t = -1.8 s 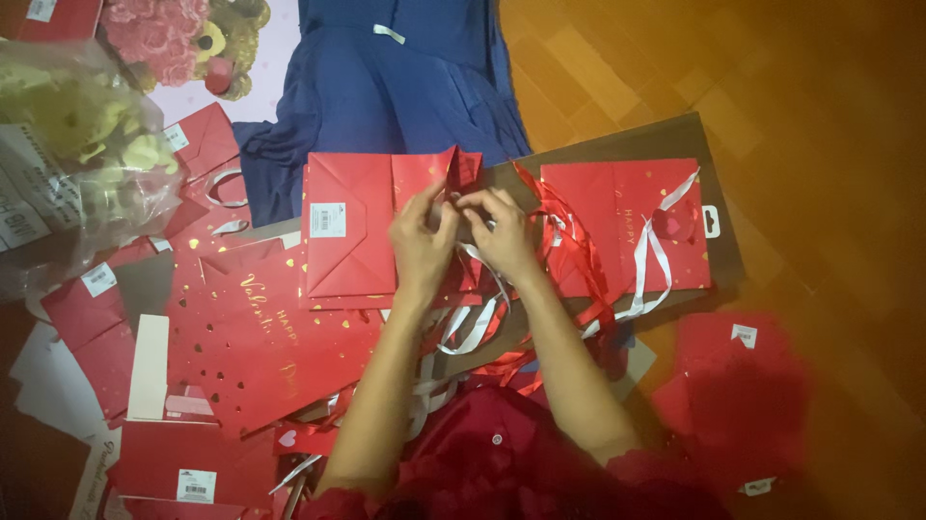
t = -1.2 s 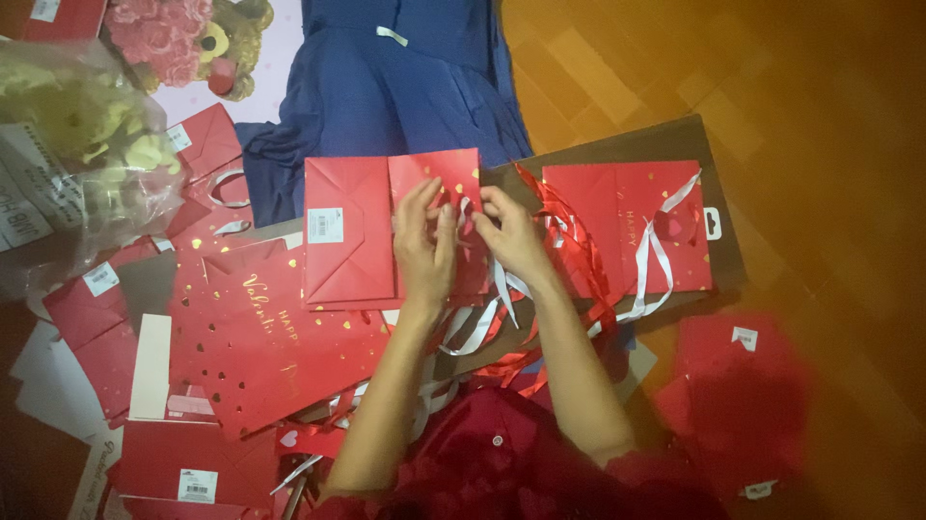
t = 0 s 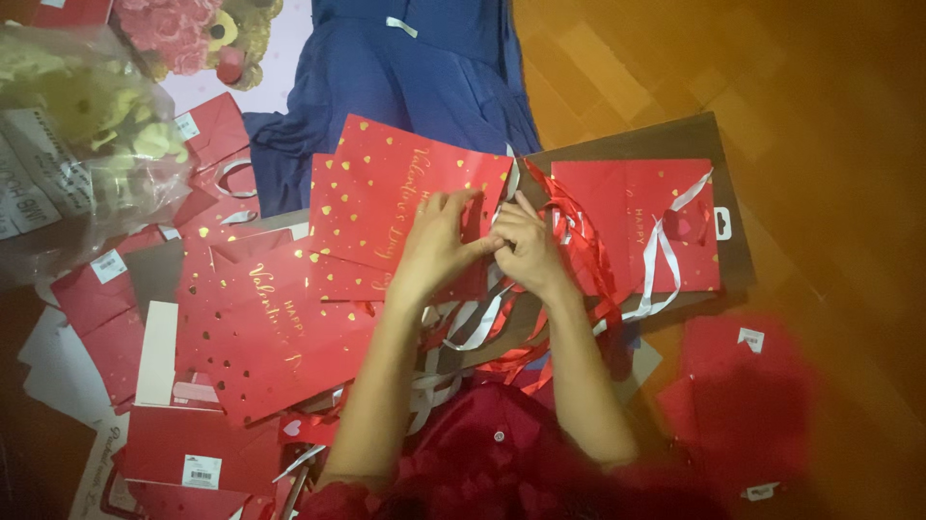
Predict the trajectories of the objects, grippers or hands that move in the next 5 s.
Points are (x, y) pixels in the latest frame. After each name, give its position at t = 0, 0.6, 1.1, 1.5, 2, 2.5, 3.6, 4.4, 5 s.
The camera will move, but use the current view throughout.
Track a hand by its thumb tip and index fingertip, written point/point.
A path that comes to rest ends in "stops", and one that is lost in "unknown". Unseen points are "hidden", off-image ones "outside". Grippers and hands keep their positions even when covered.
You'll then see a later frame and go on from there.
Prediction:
white ribbon handle: (506, 277) (506, 277) (502, 271) (506, 256) (511, 258) (506, 224) (525, 198) (511, 239) (525, 233)
left hand: (498, 245)/(474, 192) (483, 226)/(470, 196) (476, 210)/(464, 194) (472, 210)/(464, 196) (471, 208)/(462, 196) (483, 219)/(474, 200) (475, 218)/(471, 196) (481, 223)/(480, 196) (490, 249)/(476, 199)
right hand: (504, 242)/(504, 246) (515, 245)/(508, 237) (503, 277)/(510, 260) (512, 249)/(513, 246) (507, 263)/(508, 256) (508, 219)/(497, 209) (540, 206)/(546, 181) (491, 234)/(492, 227) (504, 226)/(506, 220)

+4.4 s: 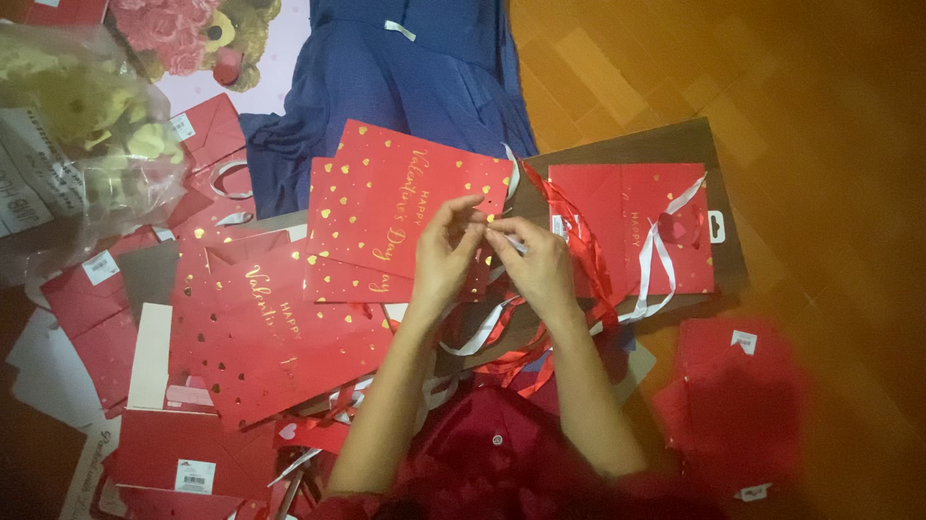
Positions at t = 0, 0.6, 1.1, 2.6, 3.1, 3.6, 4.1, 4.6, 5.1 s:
white ribbon handle: (512, 241) (525, 236) (508, 226) (503, 231) (501, 233) (506, 229) (502, 228) (499, 220) (500, 217)
left hand: (481, 225)/(480, 199) (490, 251)/(476, 202) (469, 223)/(459, 228) (467, 221)/(461, 224) (467, 216)/(463, 215) (472, 209)/(461, 220) (467, 219)/(463, 218) (463, 216)/(462, 214) (456, 229)/(466, 210)
right hand: (492, 236)/(493, 229) (505, 228)/(506, 222) (489, 221)/(492, 216) (485, 228)/(486, 222) (483, 231)/(485, 225) (492, 223)/(494, 218) (486, 221)/(487, 215) (485, 214)/(489, 210) (489, 214)/(490, 208)

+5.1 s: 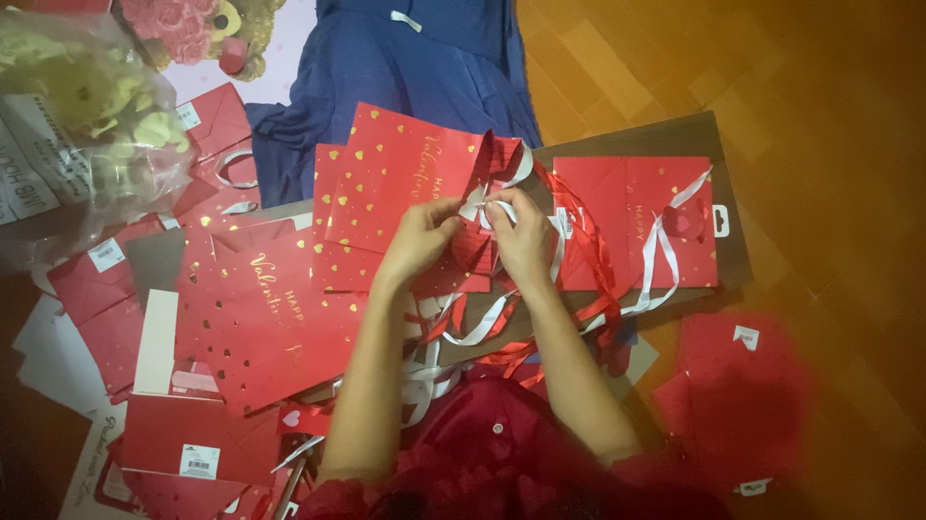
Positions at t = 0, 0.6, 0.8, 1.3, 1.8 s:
white ribbon handle: (502, 208) (500, 220) (500, 222) (503, 224) (471, 211)
left hand: (458, 220)/(468, 201) (464, 216)/(467, 204) (464, 203)/(472, 221) (468, 225)/(470, 224) (445, 191)/(450, 190)
right hand: (492, 205)/(492, 200) (484, 222)/(485, 216) (482, 224)/(483, 218) (486, 227)/(491, 223) (485, 217)/(502, 193)

